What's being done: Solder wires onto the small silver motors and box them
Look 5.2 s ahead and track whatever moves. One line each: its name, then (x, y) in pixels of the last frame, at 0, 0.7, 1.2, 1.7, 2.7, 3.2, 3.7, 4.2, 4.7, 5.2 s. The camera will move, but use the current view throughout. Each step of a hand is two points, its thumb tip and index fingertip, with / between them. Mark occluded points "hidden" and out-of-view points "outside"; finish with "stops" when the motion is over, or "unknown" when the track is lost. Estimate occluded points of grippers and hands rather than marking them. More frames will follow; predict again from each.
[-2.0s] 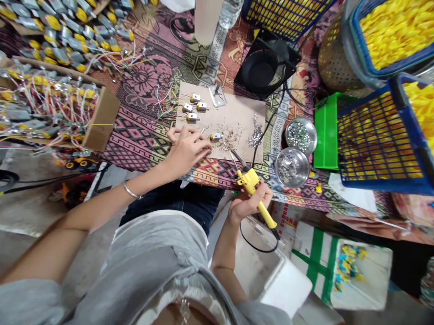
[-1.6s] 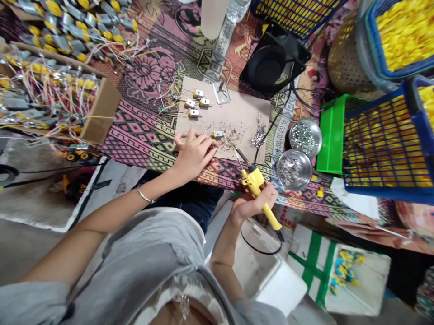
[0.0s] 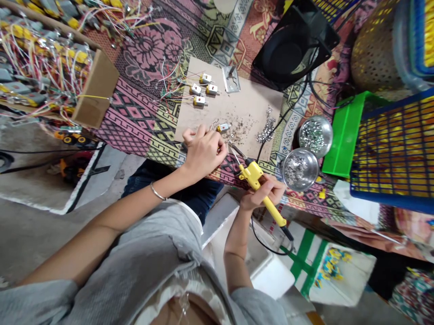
yellow soldering gun: (256, 178) (254, 178) (254, 177) (254, 179) (268, 181) (272, 181) (270, 181) (269, 181) (267, 179) (264, 177)
left hand: (222, 143)/(219, 150) (222, 143)/(220, 150) (222, 143)/(220, 149) (222, 144)/(220, 149) (217, 140)/(217, 143) (232, 138)/(232, 136) (222, 142)/(221, 135) (217, 141)/(219, 142) (216, 140)/(219, 143) (209, 145)/(221, 146)
right hand: (271, 182)/(263, 182) (268, 180)/(262, 182) (268, 179)/(261, 183) (270, 182)/(262, 183) (288, 188)/(278, 185) (290, 189)/(279, 185) unknown

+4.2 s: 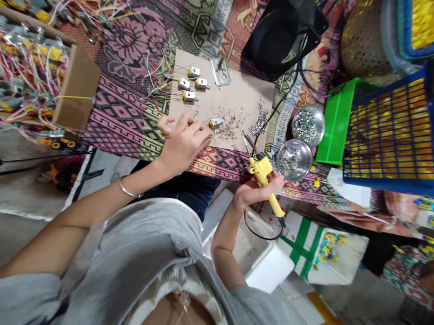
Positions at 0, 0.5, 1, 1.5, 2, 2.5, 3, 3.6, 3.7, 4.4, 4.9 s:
yellow soldering gun: (264, 173) (262, 172) (259, 170) (253, 173) (245, 175) (243, 177) (242, 176) (238, 178) stops
small silver motor with wires: (216, 122) (216, 122) (216, 121) (220, 114) stops
left hand: (210, 137)/(212, 138) (209, 135)/(212, 139) (201, 141)/(215, 141) (208, 126)/(212, 131) (211, 129)/(213, 132) (211, 130)/(212, 133) stops
right hand: (283, 177)/(272, 176) (283, 176)/(272, 174) (279, 170)/(267, 171) (274, 175)/(261, 177) (263, 180)/(253, 179) (258, 182)/(250, 181) (259, 182)/(250, 181) (252, 185)/(243, 185) (252, 187)/(244, 187) (252, 185)/(243, 186) (249, 184)/(243, 184)

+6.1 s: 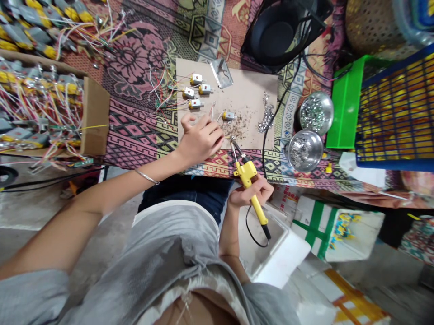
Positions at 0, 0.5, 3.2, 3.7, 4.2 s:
yellow soldering gun: (249, 176) (247, 176) (264, 160) (261, 158) hidden
left hand: (221, 137)/(219, 139) (221, 137)/(219, 139) (217, 134)/(219, 138) (213, 133)/(220, 128) (209, 126)/(209, 125)
right hand: (263, 181)/(255, 183) (257, 180)/(251, 183) (282, 161)/(266, 160) (284, 163)/(266, 159) unknown

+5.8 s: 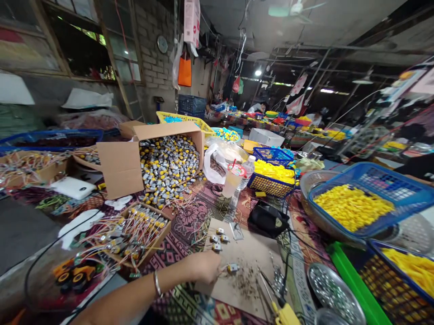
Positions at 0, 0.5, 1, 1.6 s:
left hand: (211, 281)/(210, 287) (221, 285)/(214, 287) (222, 276)/(213, 276) (215, 269)/(210, 283)

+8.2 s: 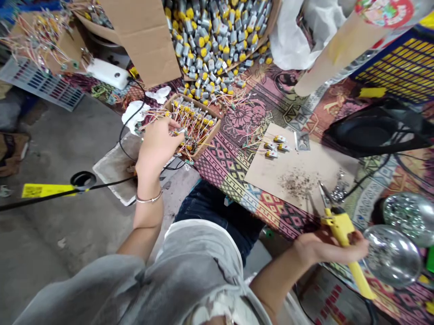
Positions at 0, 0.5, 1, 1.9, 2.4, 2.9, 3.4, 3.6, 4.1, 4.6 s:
yellow soldering gun: (342, 230) (343, 230) (342, 229) (342, 231) (341, 230) (369, 251) (392, 259) (395, 261) (396, 260) (392, 257)
small silver motor with wires: (271, 154) (271, 154) (271, 154) (273, 156) (239, 141) (290, 180) hidden hidden hidden hidden
left hand: (182, 135)/(182, 130) (176, 132)/(175, 127) (176, 134)/(179, 133) (269, 161)/(275, 153) (244, 149)/(245, 137) (285, 182)/(293, 179) (337, 174)/(345, 177) (336, 173)/(339, 175) (333, 171)/(342, 172) (304, 196)/(303, 196)
right hand: (367, 245)/(354, 235) (369, 246)/(353, 235) (368, 242)/(348, 227) (370, 246)/(355, 235) (369, 245)/(354, 235) (399, 274)/(383, 261) (430, 287)/(404, 274) outside/(401, 278) (433, 288)/(403, 276) (429, 283)/(401, 266)

